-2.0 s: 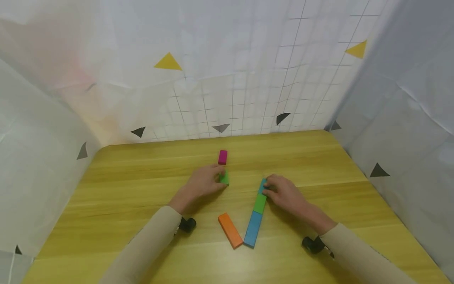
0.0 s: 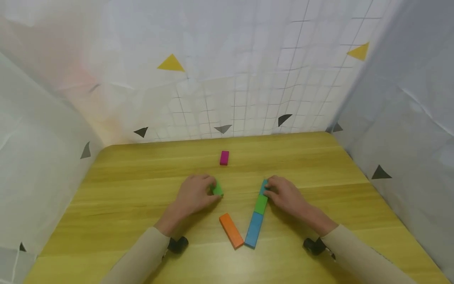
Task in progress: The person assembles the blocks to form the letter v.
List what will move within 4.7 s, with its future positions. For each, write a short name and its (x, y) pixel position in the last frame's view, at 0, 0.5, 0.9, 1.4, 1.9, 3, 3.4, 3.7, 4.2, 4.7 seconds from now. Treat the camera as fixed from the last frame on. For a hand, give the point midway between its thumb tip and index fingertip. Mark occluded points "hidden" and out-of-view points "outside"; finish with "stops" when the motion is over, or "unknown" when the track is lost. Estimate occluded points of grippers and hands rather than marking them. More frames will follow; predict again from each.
green rectangular block: (217, 189) (217, 193) (218, 195) (218, 198) (218, 201) (218, 203) (219, 204) stops
left hand: (222, 194) (222, 198) (222, 200) (222, 203) (222, 206) stops

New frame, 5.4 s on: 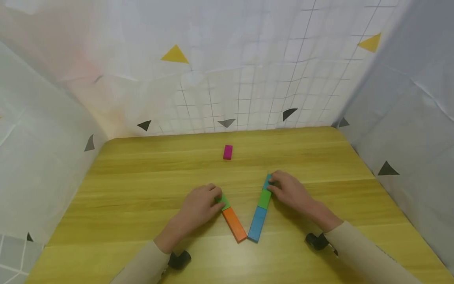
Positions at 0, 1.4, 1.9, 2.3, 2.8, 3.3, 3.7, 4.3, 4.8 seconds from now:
left hand: (227, 203) (226, 199) (225, 192) (224, 189) (222, 182) (222, 175) (223, 173) (226, 165) (227, 161)

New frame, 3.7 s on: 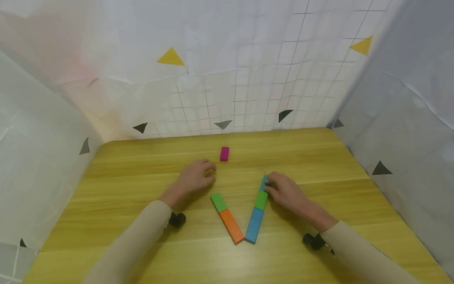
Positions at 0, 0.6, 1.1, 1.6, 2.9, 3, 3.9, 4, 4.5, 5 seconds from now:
left hand: (219, 174) (223, 166) (224, 162) (226, 159) (231, 157) (232, 157) (231, 158) (231, 157) (230, 158) (229, 161)

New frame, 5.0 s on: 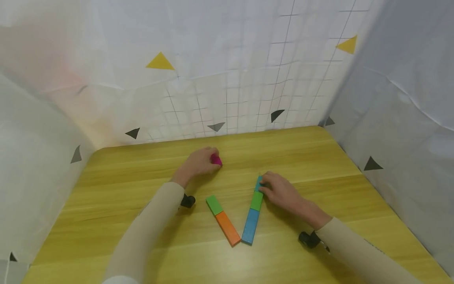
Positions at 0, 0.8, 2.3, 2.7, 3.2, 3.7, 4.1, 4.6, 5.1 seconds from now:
magenta rectangular block: (216, 160) (214, 166) (207, 176) (205, 178) (203, 181) (203, 183) (203, 184) stops
left hand: (223, 163) (221, 168) (214, 179) (212, 182) (211, 184) (210, 188) stops

